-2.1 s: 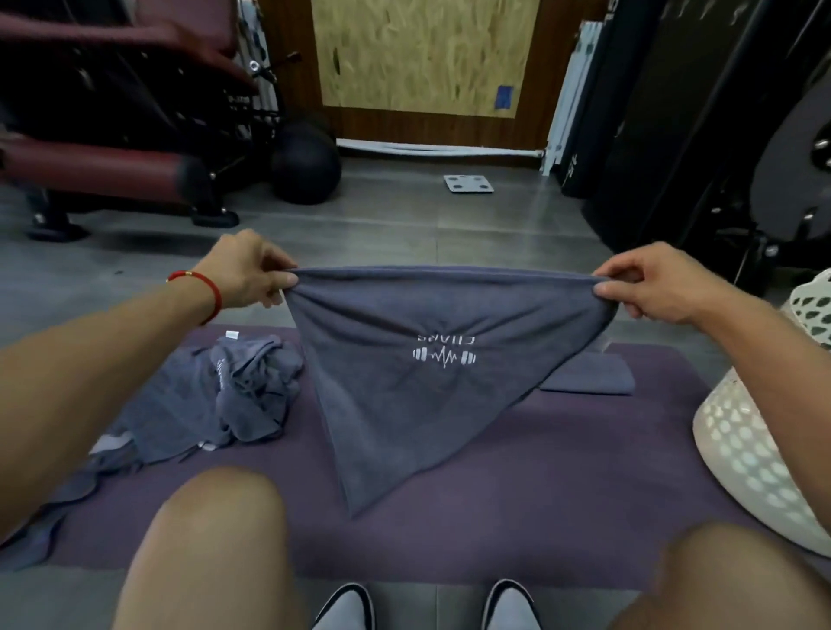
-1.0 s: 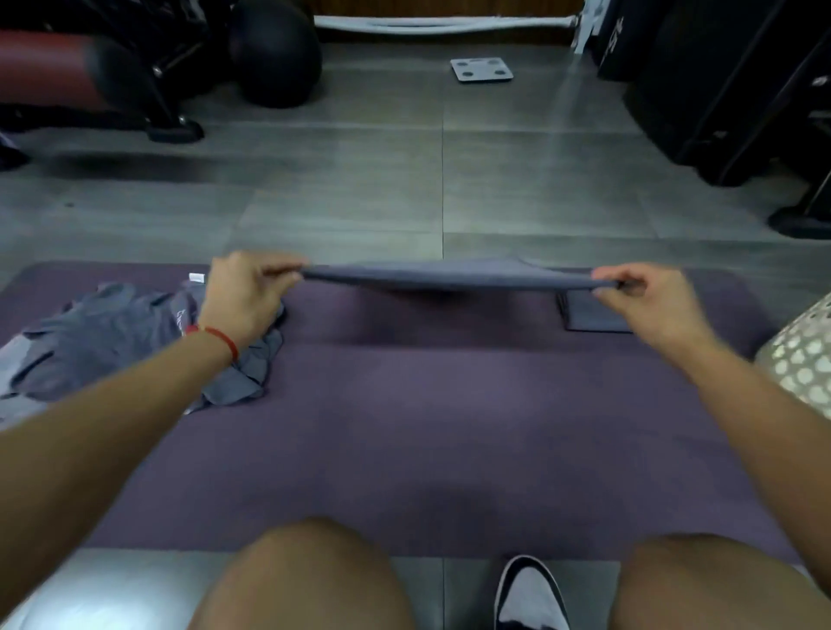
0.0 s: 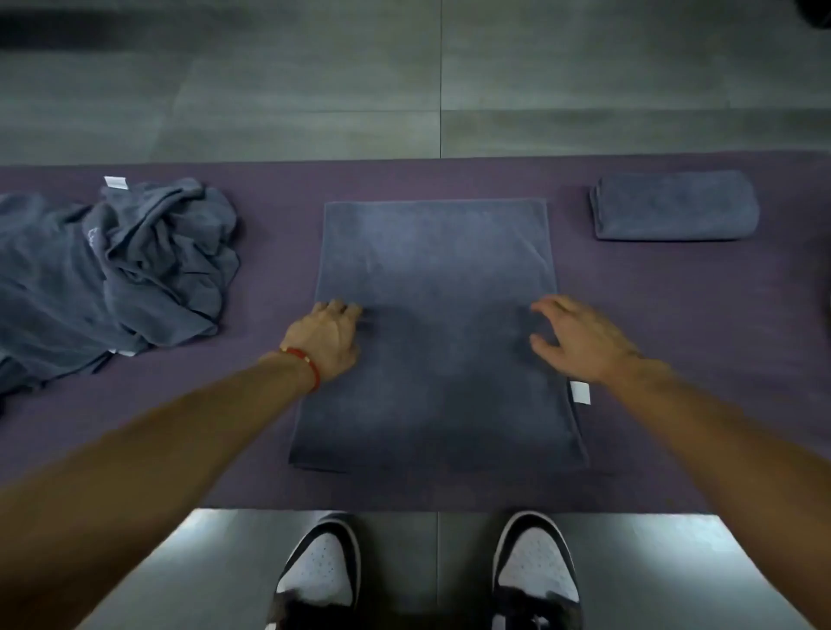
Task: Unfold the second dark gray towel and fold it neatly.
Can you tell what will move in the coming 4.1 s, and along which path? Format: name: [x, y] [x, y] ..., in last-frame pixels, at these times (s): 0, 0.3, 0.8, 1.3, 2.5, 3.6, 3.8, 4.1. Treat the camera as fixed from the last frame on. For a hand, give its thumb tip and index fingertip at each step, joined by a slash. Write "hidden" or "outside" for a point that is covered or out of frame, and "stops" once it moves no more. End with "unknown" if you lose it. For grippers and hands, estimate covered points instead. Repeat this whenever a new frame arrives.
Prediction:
dark gray towel with white logo: [438, 331] [438, 331] [438, 331] [437, 328] [435, 379] [437, 396] stops
left hand: [351, 344]/[358, 311] [383, 239]/[378, 209] [380, 239]/[372, 206] [329, 214]/[340, 196] [278, 365]/[291, 355] [285, 480]/[295, 463] [293, 484]/[300, 466] [375, 379]/[366, 339]
right hand: [535, 340]/[537, 310] [505, 249]/[514, 207] [500, 245]/[520, 207] [526, 207]/[532, 193] [585, 375]/[584, 366] [570, 469]/[567, 464] [576, 446]/[571, 443] [488, 383]/[498, 336]

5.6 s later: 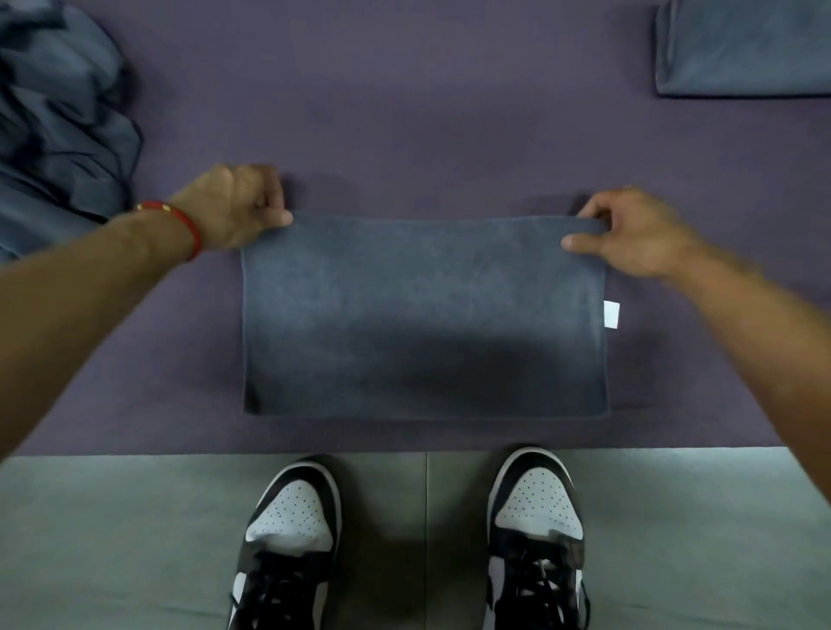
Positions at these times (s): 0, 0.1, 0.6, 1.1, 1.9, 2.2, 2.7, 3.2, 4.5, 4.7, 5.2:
dark gray towel with white logo: [426, 317] [429, 294] [431, 265] [346, 264] [335, 266] [342, 263] [342, 263] [333, 262] [425, 290] [427, 271] [429, 256]
left hand: [286, 219]/[275, 211] [285, 191]/[274, 184] [453, 320]/[456, 266] [314, 217]/[349, 220] [276, 252]/[250, 195] [324, 231]/[302, 179] [333, 305]/[307, 253] [419, 368]/[402, 297] [316, 306]/[332, 302] [338, 252]/[336, 263] [354, 221]/[329, 239]
right hand: [562, 245]/[574, 233] [564, 224]/[583, 214] [579, 238]/[595, 244] [324, 192]/[350, 190] [366, 258]/[375, 193] [354, 234]/[376, 170] [361, 274]/[377, 214] [374, 175]/[401, 175] [520, 326]/[513, 308] [523, 257]/[528, 272] [517, 238]/[548, 214]

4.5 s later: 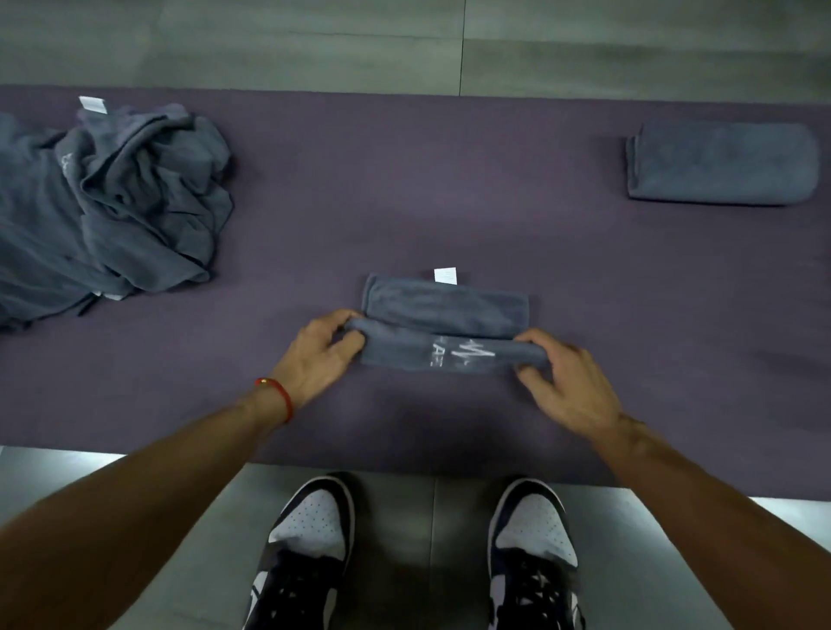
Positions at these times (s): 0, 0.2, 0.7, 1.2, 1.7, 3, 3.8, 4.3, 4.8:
dark gray towel with white logo: [444, 327] [446, 314] [448, 302] [442, 307] [444, 308] [767, 203] [727, 149] [721, 121] [734, 120]
left hand: [358, 334]/[369, 334] [379, 294]/[374, 305] [390, 274]/[368, 287] [381, 298]/[368, 253] [414, 300]/[410, 269] [701, 142]/[676, 167] [675, 97]/[623, 115] [672, 73]/[625, 99] [732, 101]/[737, 81]
right hand: [519, 363]/[514, 349] [523, 309]/[527, 322] [518, 295]/[543, 279] [443, 319]/[444, 276] [476, 300]/[499, 265] outside [809, 118]/[798, 161] [800, 94]/[804, 140] [742, 107]/[746, 85]

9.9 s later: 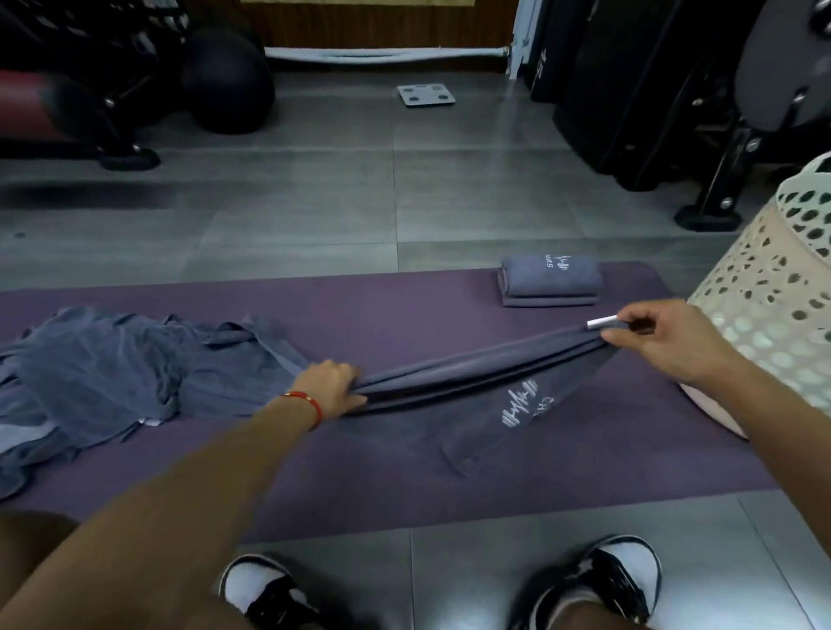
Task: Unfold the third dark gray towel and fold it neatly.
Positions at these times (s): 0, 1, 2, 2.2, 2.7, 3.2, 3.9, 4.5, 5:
dark gray towel with white logo: [403, 396] [458, 406] [443, 376] [441, 367] [450, 362] [448, 381] [457, 391] [454, 393] [450, 390]
left hand: [366, 394]/[352, 381] [247, 366]/[230, 374] [451, 476]/[455, 439] [438, 449]/[457, 414] [423, 414]/[451, 390] [425, 470]/[437, 450] [556, 419]/[552, 379] stops
right hand: [605, 337]/[613, 341] [753, 338]/[763, 341] [627, 434]/[646, 426] [652, 453]/[679, 454] [676, 425]/[684, 443] [689, 472]/[700, 475] [624, 363]/[639, 355] [617, 334]/[616, 331] [598, 362]/[615, 346]

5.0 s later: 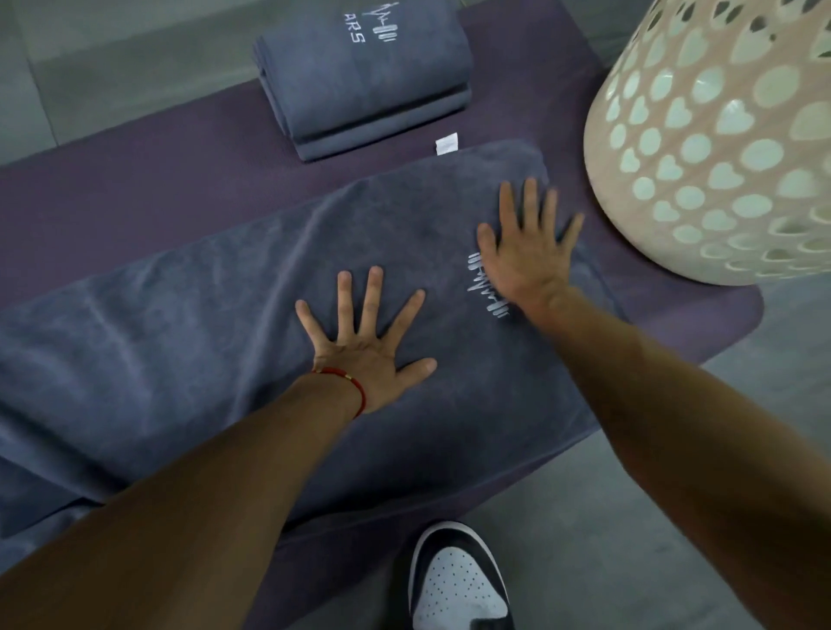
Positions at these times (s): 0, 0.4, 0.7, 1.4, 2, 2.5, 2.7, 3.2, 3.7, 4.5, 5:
dark gray towel with white logo: [266, 364] [266, 364] [266, 364] [266, 347] [241, 361] [245, 383] [255, 400] [271, 407] [259, 396] [239, 406] [185, 459]
left hand: [437, 359]/[417, 291] [438, 360]/[418, 290] [378, 402]/[393, 330] outside outside outside outside outside outside outside outside
right hand: [488, 226]/[511, 184] [566, 341]/[602, 308] [574, 361]/[608, 327] outside [116, 602]/[39, 543] [152, 569]/[49, 547] [153, 573]/[95, 546] outside/[98, 615] [35, 545]/[7, 460] outside outside

